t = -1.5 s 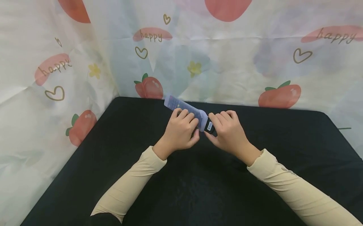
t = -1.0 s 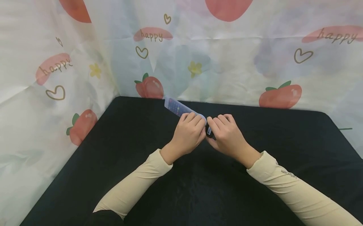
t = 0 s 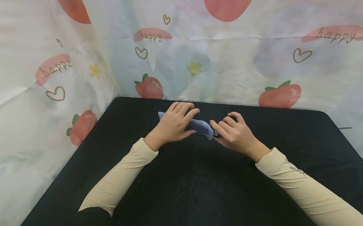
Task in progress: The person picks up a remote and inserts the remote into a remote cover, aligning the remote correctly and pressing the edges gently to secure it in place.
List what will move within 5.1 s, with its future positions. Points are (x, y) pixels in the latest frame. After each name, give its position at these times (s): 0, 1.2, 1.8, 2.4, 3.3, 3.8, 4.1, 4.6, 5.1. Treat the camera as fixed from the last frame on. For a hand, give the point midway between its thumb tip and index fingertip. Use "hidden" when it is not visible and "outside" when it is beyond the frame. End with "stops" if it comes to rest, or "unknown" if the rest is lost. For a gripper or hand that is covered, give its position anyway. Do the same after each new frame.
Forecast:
black remote control: (216, 132) (215, 123) (211, 118) (211, 123) (211, 130) (212, 132) (213, 134) stops
translucent lavender remote cover: (192, 124) (191, 109) (192, 102) (188, 110) (187, 127) (191, 130) (190, 131) (189, 132) (192, 133)
left hand: (204, 122) (196, 115) (205, 119) (208, 128) (209, 129) (211, 131) (213, 127) (214, 126) (215, 123)
right hand: (217, 127) (225, 128) (223, 126) (222, 128) (223, 130) (223, 132) (225, 134) stops

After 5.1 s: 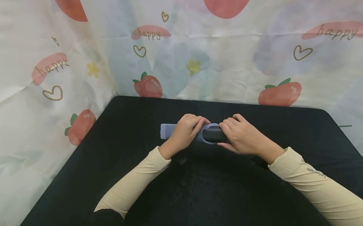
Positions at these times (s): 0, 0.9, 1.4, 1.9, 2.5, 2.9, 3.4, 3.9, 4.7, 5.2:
black remote control: (214, 134) (215, 131) (212, 133) (213, 136) (215, 137) (218, 136) (221, 135) (223, 136) (220, 138) (219, 138)
translucent lavender remote cover: (192, 132) (194, 125) (187, 128) (188, 130) (186, 133) (196, 132) (194, 131) (195, 132) stops
left hand: (214, 123) (211, 135) (208, 140) (211, 142) (215, 144) (210, 133) (184, 125) (186, 127) (188, 130) (190, 131)
right hand: (226, 134) (227, 133) (224, 135) (224, 138) (224, 139) (230, 138) (235, 136) (235, 136) (230, 140) (230, 139)

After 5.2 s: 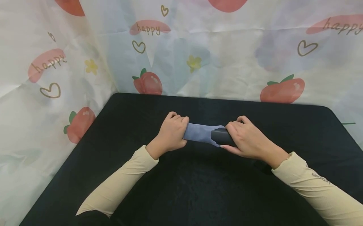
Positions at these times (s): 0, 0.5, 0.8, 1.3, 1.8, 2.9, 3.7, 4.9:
black remote control: (220, 136) (220, 126) (222, 124) (223, 123) (222, 121) (217, 162) (218, 162) (220, 168)
translucent lavender remote cover: (196, 132) (198, 128) (198, 128) (197, 127) (197, 125) (194, 146) (193, 146) (197, 149)
left hand: (191, 130) (191, 128) (194, 128) (192, 127) (190, 125) (192, 137) (191, 137) (196, 142)
right hand: (231, 138) (230, 132) (228, 130) (229, 130) (234, 129) (227, 151) (225, 154) (225, 159)

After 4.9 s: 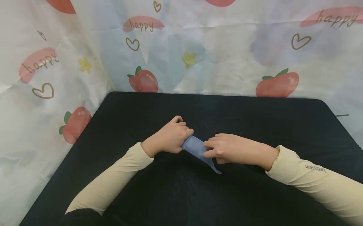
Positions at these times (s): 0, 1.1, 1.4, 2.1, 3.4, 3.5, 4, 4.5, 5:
black remote control: (217, 163) (222, 134) (221, 132) (219, 115) (223, 121) (223, 121) (216, 121) (219, 139) (221, 143)
translucent lavender remote cover: (193, 146) (196, 133) (197, 130) (197, 121) (197, 126) (197, 125) (199, 122) (200, 132) (203, 137)
left hand: (193, 139) (188, 131) (191, 129) (190, 124) (193, 126) (194, 124) (198, 119) (202, 127) (209, 135)
right hand: (221, 155) (231, 134) (231, 132) (226, 121) (235, 130) (234, 130) (226, 124) (226, 124) (233, 130)

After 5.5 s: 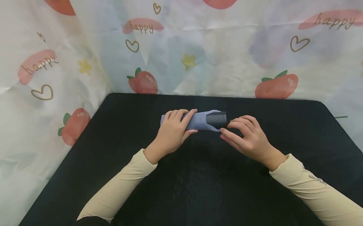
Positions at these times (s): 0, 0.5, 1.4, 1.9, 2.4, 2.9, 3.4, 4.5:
black remote control: (214, 118) (215, 118) (215, 108) (214, 114) (215, 114) (215, 117) (216, 122) (212, 122)
right hand: (227, 133) (229, 128) (227, 122) (225, 130) (231, 124) (230, 128) (232, 126) (229, 127)

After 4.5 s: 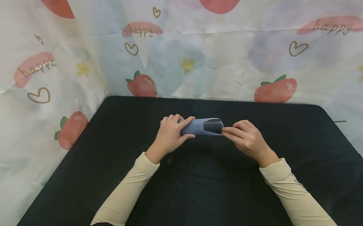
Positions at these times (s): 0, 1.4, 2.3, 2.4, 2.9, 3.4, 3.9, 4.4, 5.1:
black remote control: (212, 126) (214, 139) (214, 134) (215, 133) (217, 133) (225, 139) (216, 124) (215, 130) (218, 131)
translucent lavender remote cover: (194, 126) (196, 136) (198, 132) (198, 132) (199, 132) (207, 138) (199, 125) (197, 130) (200, 131)
left hand: (200, 127) (203, 137) (205, 132) (205, 132) (207, 131) (214, 136) (206, 126) (205, 131) (208, 131)
right hand: (229, 131) (232, 133) (227, 133) (228, 129) (226, 135) (229, 130) (234, 129) (228, 135) (221, 134)

